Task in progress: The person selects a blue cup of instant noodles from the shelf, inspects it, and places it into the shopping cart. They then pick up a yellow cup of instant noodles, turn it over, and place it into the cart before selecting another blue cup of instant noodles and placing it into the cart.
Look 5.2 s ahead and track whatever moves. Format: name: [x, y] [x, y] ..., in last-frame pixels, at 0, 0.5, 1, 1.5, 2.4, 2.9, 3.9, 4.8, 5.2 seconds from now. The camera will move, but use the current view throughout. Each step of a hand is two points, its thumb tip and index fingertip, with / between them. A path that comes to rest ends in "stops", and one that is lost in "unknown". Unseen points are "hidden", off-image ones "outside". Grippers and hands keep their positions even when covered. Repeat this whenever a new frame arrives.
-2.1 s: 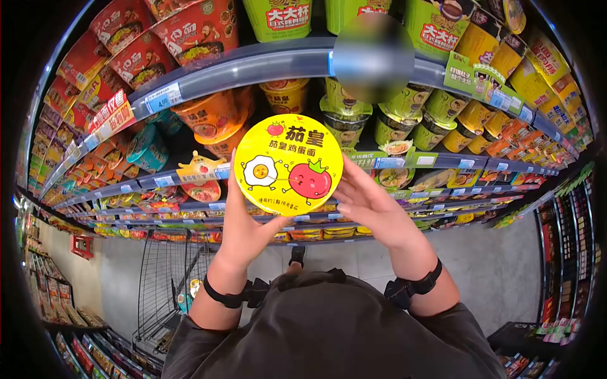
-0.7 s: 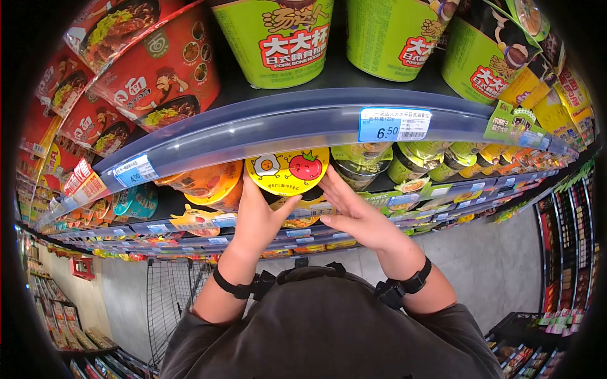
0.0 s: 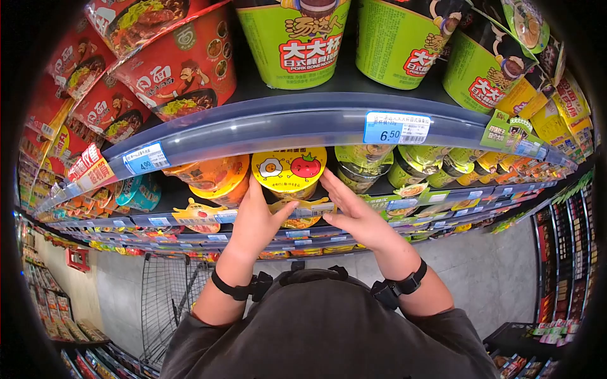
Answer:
blue instant noodle cup: hidden hidden hidden [196, 335] [196, 335] [196, 335] [195, 334] [166, 350] [150, 372]
left hand: [295, 205]/[261, 168] [296, 213]/[255, 171] [280, 259]/[252, 226] [200, 312]/[178, 294] outside outside [192, 342]/[195, 342] [160, 362]/[157, 355] outside/[136, 376]
right hand: [324, 217]/[325, 171] [364, 260]/[354, 218] [391, 295]/[381, 265] [338, 305]/[322, 287] [162, 366]/[160, 362] [155, 362]/[155, 361] [193, 333]/[198, 333] [167, 339]/[168, 343] [146, 358]/[148, 362]

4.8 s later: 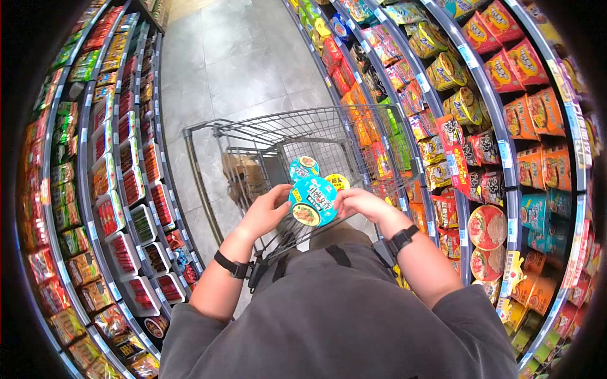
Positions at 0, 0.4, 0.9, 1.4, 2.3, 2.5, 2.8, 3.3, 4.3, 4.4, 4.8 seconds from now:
blue instant noodle cup: [314, 202] [325, 249] [346, 270] [440, 294] [505, 291] [513, 286] [531, 275] [538, 259] [532, 256] stops
left hand: [291, 205]/[292, 188] [293, 284]/[295, 230] [327, 313]/[327, 236] [421, 327]/[451, 260] [492, 312]/[526, 281] [499, 305]/[532, 280] [520, 293]/[549, 262] [538, 262]/[558, 246] [531, 262]/[545, 250] [532, 261]/[547, 249] [527, 266]/[543, 262]
right hand: [343, 205]/[335, 208] [375, 249]/[367, 256] [392, 303]/[380, 301] [455, 336]/[450, 322] [494, 331]/[505, 305] [501, 328]/[514, 302] [518, 325]/[530, 296] [530, 302]/[542, 280] [524, 307]/[533, 287] [522, 313]/[530, 292] [509, 330]/[515, 310]

